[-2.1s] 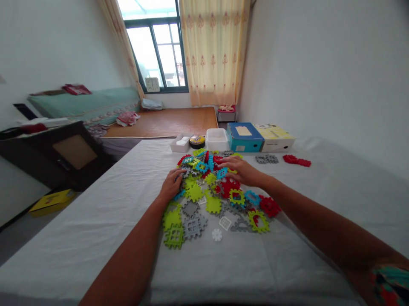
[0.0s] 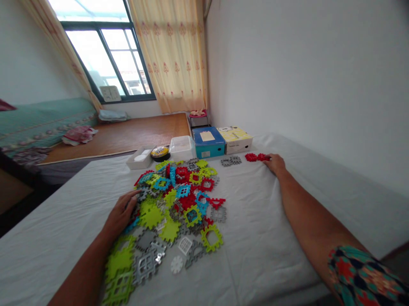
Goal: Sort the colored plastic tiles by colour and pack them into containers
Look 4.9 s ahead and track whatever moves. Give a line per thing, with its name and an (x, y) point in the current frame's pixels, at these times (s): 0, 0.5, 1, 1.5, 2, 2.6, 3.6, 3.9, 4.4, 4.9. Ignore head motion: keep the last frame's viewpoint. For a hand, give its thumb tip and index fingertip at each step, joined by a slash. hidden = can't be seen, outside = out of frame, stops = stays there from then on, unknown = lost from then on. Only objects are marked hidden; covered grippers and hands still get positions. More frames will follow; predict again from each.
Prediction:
red square frame tile: (207, 184) (207, 184) (214, 174) (264, 156) hidden hidden hidden hidden hidden hidden
red triangular tile: (217, 203) (217, 203) (217, 203) (217, 203) (217, 203) (229, 167) hidden hidden hidden hidden
blue square tile with round hole: (202, 201) (202, 201) (202, 201) (202, 201) (202, 201) (202, 201) (202, 201) (205, 202) (234, 173) (237, 174)
right hand: (265, 161)/(266, 157) (228, 164)/(224, 161) (216, 181)/(214, 170) (261, 158)/(267, 154) (228, 172)/(227, 172) (231, 173)/(227, 170) (210, 203)/(199, 191) (208, 207)/(204, 197) (232, 170)/(234, 169) (239, 181)/(234, 172)

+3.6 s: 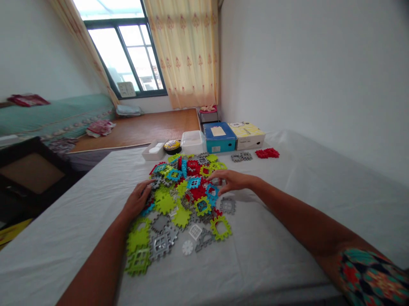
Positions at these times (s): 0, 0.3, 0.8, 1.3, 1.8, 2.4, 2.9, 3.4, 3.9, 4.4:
blue square tile with round hole: (212, 192) (216, 193) (244, 169) (247, 170) (219, 200) stops
small grey plastic tile: hidden hidden hidden (216, 179) (218, 179) (231, 165) (238, 157) stops
grey plastic tile: hidden hidden (223, 175) (223, 175) (223, 175) (223, 175) (223, 175) (223, 175) (224, 175) (248, 154)
right hand: (219, 195)/(209, 183) (217, 199)/(214, 189) (242, 165)/(244, 165) (248, 177)/(243, 168) (220, 186)/(215, 180) (230, 172)/(227, 165) (239, 160)/(235, 154) (221, 177)/(221, 173) (226, 180)/(226, 174) (245, 156)/(248, 152)

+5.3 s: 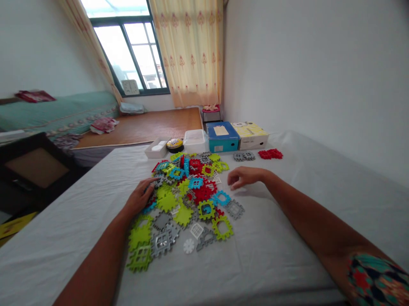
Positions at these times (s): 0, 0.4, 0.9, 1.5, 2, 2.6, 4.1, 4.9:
grey square tile: (235, 209) (235, 209) (236, 201) (241, 165) stops
right hand: (233, 190)/(231, 186) (239, 203)/(236, 200) (240, 215)/(236, 197) (240, 170)/(239, 165) (211, 186)/(206, 176) (214, 173)/(209, 162) (238, 169)/(235, 167) (191, 213)/(186, 203)

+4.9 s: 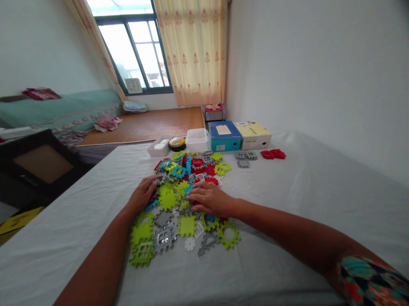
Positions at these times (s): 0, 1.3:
right hand: (193, 211)/(188, 201) (214, 174)/(211, 172)

